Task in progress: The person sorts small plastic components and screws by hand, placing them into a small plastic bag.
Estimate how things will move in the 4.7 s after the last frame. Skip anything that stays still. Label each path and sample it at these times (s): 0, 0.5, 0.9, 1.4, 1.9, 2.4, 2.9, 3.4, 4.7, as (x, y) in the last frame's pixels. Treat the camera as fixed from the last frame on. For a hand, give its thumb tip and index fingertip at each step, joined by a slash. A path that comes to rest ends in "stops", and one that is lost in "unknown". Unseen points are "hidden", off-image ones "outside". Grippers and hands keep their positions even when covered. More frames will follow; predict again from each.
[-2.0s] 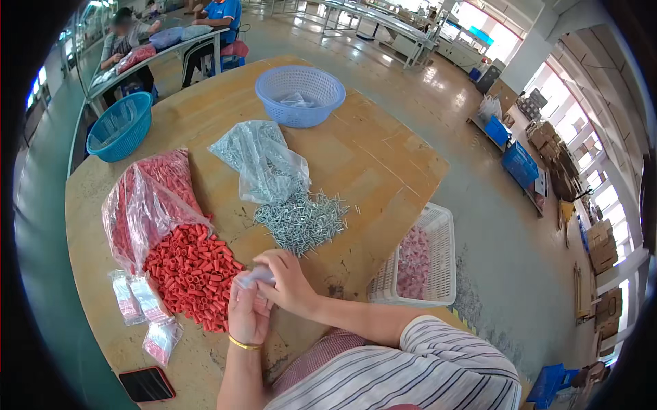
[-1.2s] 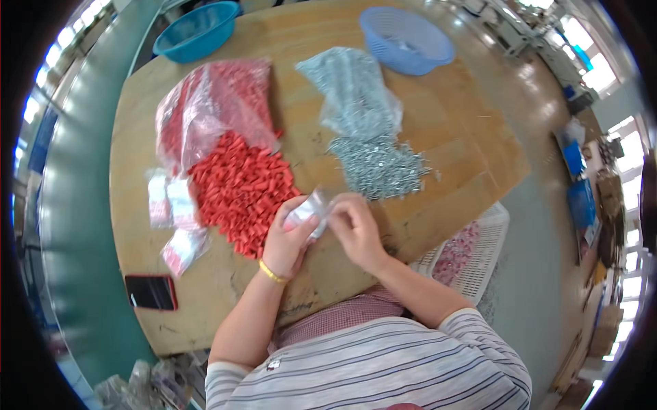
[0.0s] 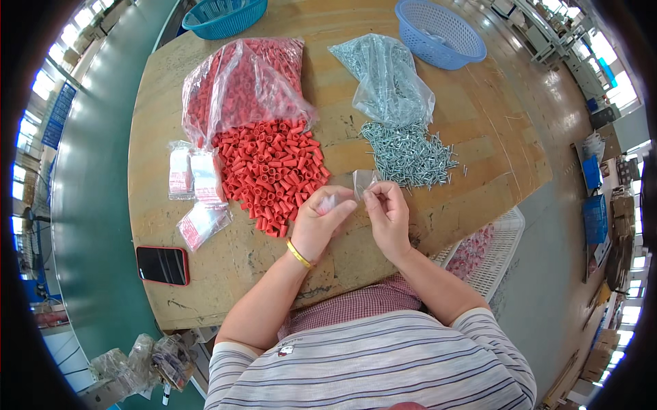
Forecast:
bundle of small zip bags: (327, 204) (335, 209) (324, 204) (323, 202) (332, 209) (334, 208) (343, 211) (342, 214) (354, 222)
small clear zip bag: (364, 183) (356, 208) (354, 205) (359, 217) (351, 207) (353, 198) (358, 208) (355, 198) (365, 206)
left hand: (351, 204)/(350, 193) (350, 212)/(352, 205) (348, 205)/(344, 204) (345, 205)/(347, 200) (351, 212)/(342, 209) (352, 210)/(344, 204) (346, 212)/(345, 201) (348, 217)/(349, 203) (356, 224)/(357, 211)
right hand: (367, 197)/(370, 195) (364, 205)/(364, 194) (366, 201)/(361, 198) (370, 204)/(366, 199) (358, 209)/(363, 206) (363, 205)/(365, 202) (367, 210)/(370, 211) (394, 179)/(399, 175) (374, 203)/(374, 201)

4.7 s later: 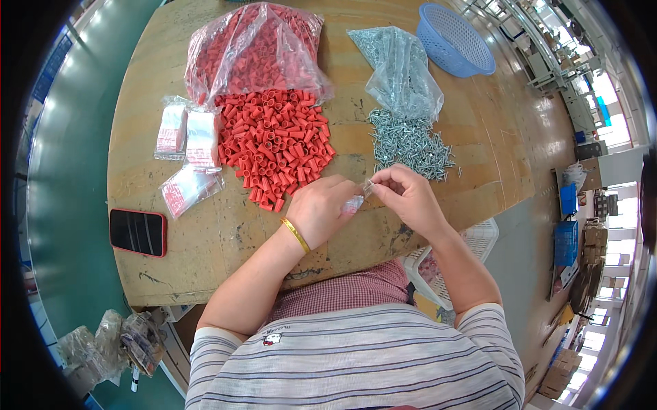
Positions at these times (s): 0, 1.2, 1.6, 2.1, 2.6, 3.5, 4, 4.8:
bundle of small zip bags: (352, 205) (358, 213) (347, 200) (349, 202) (329, 179) (320, 189) (347, 189) (341, 194)
small clear zip bag: (365, 190) (375, 209) (363, 194) (362, 193) (366, 186) (350, 205) hidden hidden
red plastic caps: hidden hidden (366, 184) (363, 189) (364, 190) (347, 207) hidden hidden
left hand: (353, 207)/(357, 194) (359, 219)/(364, 210) (350, 204)/(355, 190) (350, 205)/(357, 191) (353, 186)/(351, 179) (340, 194)/(338, 192) (352, 180)/(359, 177) (365, 212)/(356, 195)
right hand: (375, 188)/(375, 186) (341, 158)/(337, 149) (378, 189)/(373, 182) (376, 193)/(371, 179) (380, 184)/(375, 182) (360, 192)/(360, 195) (481, 239)/(482, 240) (367, 194)/(370, 199)

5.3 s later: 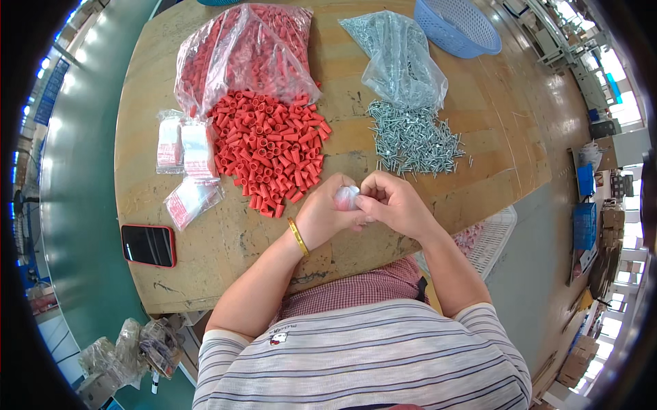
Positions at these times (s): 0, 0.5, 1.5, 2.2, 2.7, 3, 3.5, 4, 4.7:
bundle of small zip bags: (346, 197) (349, 199) (348, 206) (345, 203) (331, 191) (330, 192) (329, 194) (338, 196) (340, 192)
small clear zip bag: hidden hidden (371, 191) (365, 189) (362, 206) (362, 207) (361, 207) (358, 192) (358, 181)
left hand: (369, 215)/(358, 195) (370, 218)/(358, 196) (357, 205)/(357, 190) (348, 201)/(352, 188) (352, 195)/(353, 186) (357, 197)/(352, 193) (352, 200)/(351, 190) (353, 197)/(347, 192) (357, 198)/(352, 190)
right hand: (362, 200)/(365, 200) (363, 201)/(368, 201) (382, 176)/(383, 185) (377, 177)/(378, 184) (369, 192)/(368, 191) (367, 195)/(365, 188) (369, 196)/(369, 185) (364, 193)/(368, 190) (368, 187)/(367, 188)

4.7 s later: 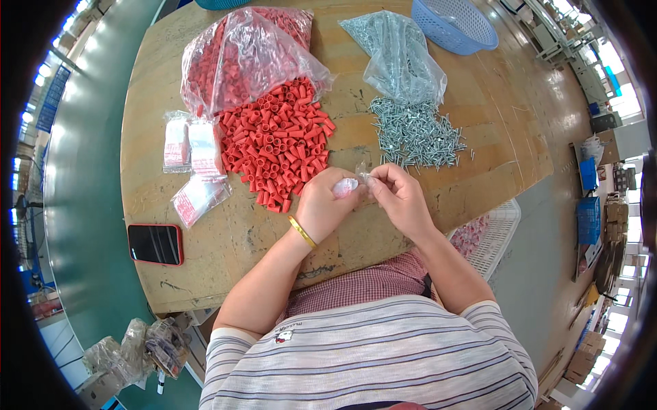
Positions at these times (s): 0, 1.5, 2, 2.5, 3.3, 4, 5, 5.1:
bundle of small zip bags: (345, 187) (344, 185) (350, 192) (357, 201) (357, 193) (353, 192) (362, 202) (362, 202)
small clear zip bag: (362, 175) (366, 189) (367, 178) (368, 182) (369, 177) (361, 179) (378, 182) (378, 182)
red plastic caps: hidden hidden hidden hidden (328, 125) (366, 167) (374, 183) (375, 184)
right hand: (372, 181)/(371, 182) (372, 192)/(373, 188) (368, 189)/(371, 183) (376, 188)/(374, 187) (336, 134)/(334, 118) (371, 171)/(371, 164) (409, 158)/(409, 147) (408, 158)/(408, 148)

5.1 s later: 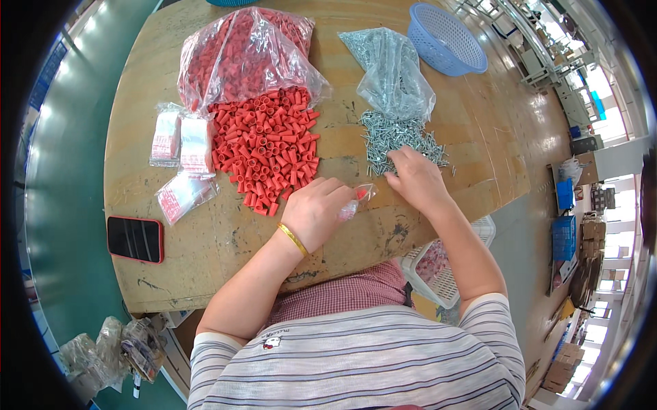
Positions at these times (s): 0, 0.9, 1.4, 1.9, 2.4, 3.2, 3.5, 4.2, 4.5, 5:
bundle of small zip bags: (348, 210) (347, 209) (349, 211) (330, 192) (330, 185) (337, 191) (346, 210) (332, 204) (342, 197) (335, 189)
small clear zip bag: (364, 192) (363, 193) (362, 196) (359, 198) (362, 190) (413, 215) hidden hidden hidden hidden
small clear zip bag: hidden hidden hidden hidden hidden hidden hidden (345, 224) (358, 217) (368, 206)
red plastic caps: (361, 193) (360, 193) (361, 197) (360, 202) (361, 191) (415, 221) hidden hidden hidden hidden
pinch of silver screws: hidden (383, 168) (365, 190) hidden hidden hidden hidden hidden hidden hidden
left hand: (343, 210)/(353, 197) (343, 210)/(353, 196) (343, 209)/(355, 197) (342, 200)/(346, 186) (349, 191)/(348, 188) (356, 200)/(358, 196) (360, 213)/(360, 210) (348, 209)/(347, 199) (359, 206)/(356, 196) (350, 198)/(354, 187)
right hand: (393, 171)/(394, 161) (384, 174)/(383, 170) (375, 194)/(367, 187) (374, 185)/(368, 180) (374, 187)/(372, 189) (425, 217)/(424, 218) (491, 245)/(494, 240) (355, 212)/(357, 209) (369, 203)/(368, 201) (384, 197)/(380, 199)

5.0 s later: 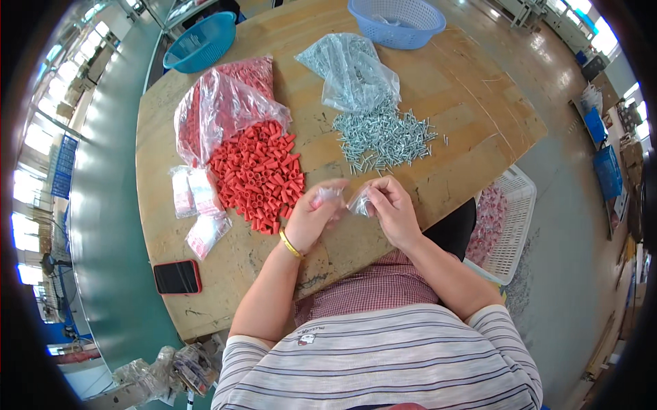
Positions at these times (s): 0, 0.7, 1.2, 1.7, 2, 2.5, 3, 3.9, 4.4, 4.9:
bundle of small zip bags: (326, 197) (329, 206) (328, 207) (322, 205) (329, 206) (338, 212) (345, 218) (348, 217) (353, 223) (353, 221)
small clear zip bag: (360, 203) (356, 207) (353, 213) (348, 201) (348, 194) (348, 193) (356, 202) (361, 204) stops
silver screw: (343, 187) (343, 187) (343, 187) (343, 187) (343, 187) (343, 187) (343, 187) (343, 187) (363, 179) (381, 172)
left hand: (341, 201)/(344, 190) (349, 207)/(350, 200) (349, 207)/(346, 204) (342, 208)/(339, 204) (345, 209)/(339, 204) (347, 209)/(343, 202) (342, 218)/(349, 203) (350, 219)/(351, 209) (355, 227)/(357, 214) (353, 225)/(354, 214)
right hand: (372, 191)/(371, 193) (361, 200)/(360, 199) (362, 200)/(357, 197) (359, 204)/(361, 194) (353, 207)/(356, 203) (357, 209)/(360, 204) (361, 209)/(362, 205) (358, 169)/(360, 165) (355, 182)/(353, 177) (390, 172)/(394, 168)

